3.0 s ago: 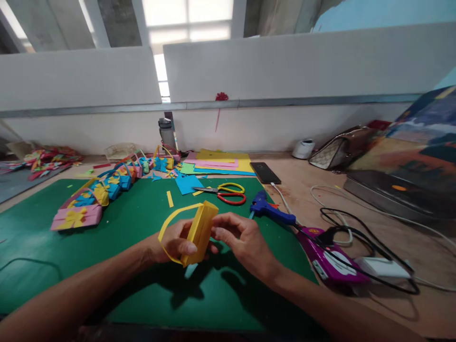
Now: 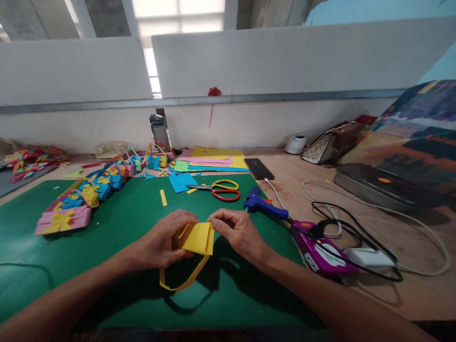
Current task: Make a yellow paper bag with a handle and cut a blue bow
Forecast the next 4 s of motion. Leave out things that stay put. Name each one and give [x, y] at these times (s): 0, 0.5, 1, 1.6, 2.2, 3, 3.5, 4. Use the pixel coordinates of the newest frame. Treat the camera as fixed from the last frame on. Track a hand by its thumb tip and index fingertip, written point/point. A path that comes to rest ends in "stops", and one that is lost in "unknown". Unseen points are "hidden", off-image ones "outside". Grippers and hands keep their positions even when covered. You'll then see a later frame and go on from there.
yellow paper bag with handle: [196, 238] [194, 227] [203, 225] [202, 208] [200, 209] [199, 212] [197, 218] [199, 224]
left hand: [191, 251]/[201, 225] [187, 230]/[196, 216] [193, 235]/[203, 221] [178, 209]/[177, 212] [178, 206]/[177, 208] [177, 208]/[172, 214] [176, 202]/[178, 204] [182, 215]/[184, 197]
right hand: [210, 219]/[208, 225] [209, 223]/[211, 228] [210, 218]/[211, 231] [222, 206]/[220, 213] [218, 208]/[217, 216] [219, 207]/[219, 218] [226, 217]/[213, 224] [222, 216]/[211, 224]

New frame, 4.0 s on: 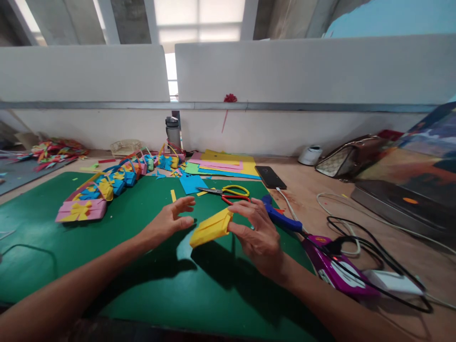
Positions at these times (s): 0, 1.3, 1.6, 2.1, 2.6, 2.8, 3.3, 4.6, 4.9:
yellow paper bag with handle: [212, 228] [208, 222] [209, 226] [212, 234] [210, 217] [205, 223] [203, 226] [196, 229] [197, 230]
left hand: [194, 217]/[196, 199] [200, 242]/[206, 211] [198, 242]/[206, 215] [198, 234]/[211, 219] [205, 234]/[200, 199] [205, 234]/[207, 210] [210, 245]/[208, 216] [204, 242]/[198, 215] [201, 244]/[199, 212]
right hand: [235, 222]/[224, 230] [219, 234]/[228, 200] [217, 235]/[224, 201] [214, 236]/[207, 213] [213, 240]/[217, 199] [209, 249]/[210, 205] [204, 255]/[204, 209] [211, 240]/[209, 213] [210, 246]/[208, 217]

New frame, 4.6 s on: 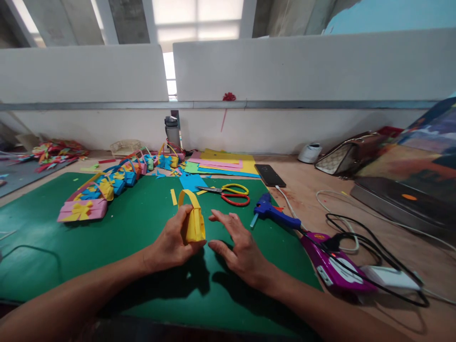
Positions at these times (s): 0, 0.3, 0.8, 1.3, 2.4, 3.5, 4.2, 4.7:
left hand: [203, 240]/[198, 213] [200, 242]/[198, 211] [203, 242]/[198, 210] [203, 244]/[200, 215] [204, 245]/[201, 215] [203, 244]/[204, 217] [203, 246]/[207, 219] [202, 244]/[203, 216]
right hand: [210, 238]/[209, 211] [210, 243]/[208, 216] [207, 249]/[202, 227] [208, 248]/[203, 222] [210, 248]/[203, 221] [211, 247]/[205, 218] [210, 248]/[204, 219] [211, 247]/[207, 216]

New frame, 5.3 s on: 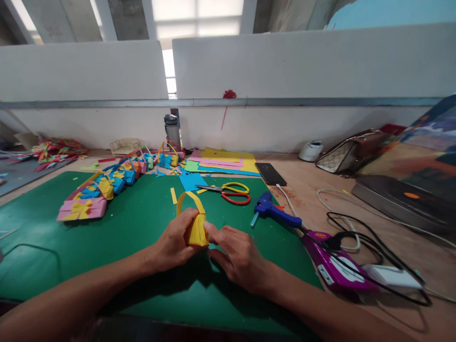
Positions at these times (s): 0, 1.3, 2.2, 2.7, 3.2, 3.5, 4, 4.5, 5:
yellow paper bag with handle: [197, 232] [197, 229] [198, 237] [198, 237] [197, 234] [199, 237] [201, 244] [202, 249] [202, 250]
left hand: [203, 241]/[203, 219] [199, 238]/[202, 217] [201, 246]/[206, 227] [200, 247]/[206, 226] [199, 243]/[205, 222] [200, 245]/[207, 225] [210, 253]/[212, 231] [214, 274]/[213, 238] [214, 269]/[215, 238]
right hand: [211, 248]/[203, 223] [210, 250]/[197, 232] [210, 249]/[202, 224] [208, 250]/[203, 224] [207, 257]/[201, 241] [212, 243]/[211, 229] [206, 255]/[200, 217] [206, 250]/[201, 220] [205, 258]/[199, 223]

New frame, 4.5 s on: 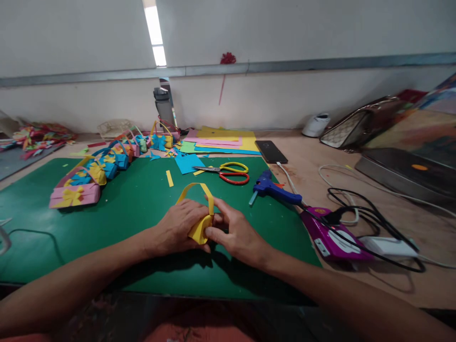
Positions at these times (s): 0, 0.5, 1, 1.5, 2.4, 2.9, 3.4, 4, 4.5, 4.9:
yellow paper bag with handle: [200, 229] [201, 230] [200, 229] [201, 230] [198, 222] [201, 222] [208, 214] stops
left hand: [213, 252]/[211, 218] [213, 247]/[213, 218] [214, 248]/[212, 217] [214, 247]/[213, 217] [206, 239]/[212, 210] [204, 237]/[211, 212] [202, 226]/[208, 204] [202, 227]/[210, 202] [204, 228]/[213, 207] [205, 229]/[213, 208]
right hand: [204, 230]/[198, 201] [203, 237]/[196, 204] [207, 219]/[204, 194] [210, 217]/[201, 202] [216, 218]/[209, 201] [211, 220]/[206, 210] [214, 218]/[210, 207] [212, 222]/[208, 213] [213, 224]/[203, 221] [212, 226]/[201, 221]

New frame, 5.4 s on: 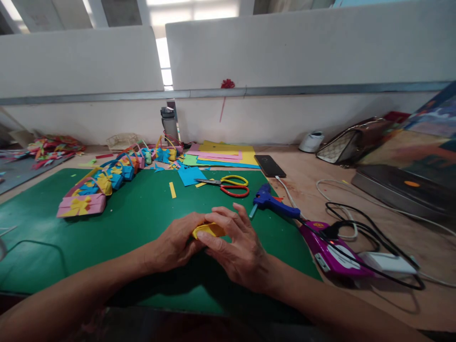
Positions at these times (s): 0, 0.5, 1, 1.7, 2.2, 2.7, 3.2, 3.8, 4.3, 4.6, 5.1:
yellow paper bag with handle: [208, 230] [206, 229] [206, 231] [206, 232] [206, 234] [208, 230] [213, 223] [214, 238] [208, 225] stops
left hand: [206, 241]/[215, 222] [206, 240]/[214, 219] [207, 241]/[216, 224] [205, 239]/[214, 213] [205, 239]/[215, 212] [200, 234]/[210, 209] [197, 230]/[208, 207] [205, 238]/[216, 229] [202, 230]/[207, 218] stops
right hand: [211, 242]/[199, 236] [213, 238]/[206, 231] [214, 233]/[207, 222] [216, 236]/[209, 230] [214, 236]/[207, 230] [217, 233]/[210, 228] [223, 209]/[222, 199] [217, 210]/[216, 212] [225, 213]/[222, 199] [213, 242]/[207, 219] [212, 243]/[203, 224]

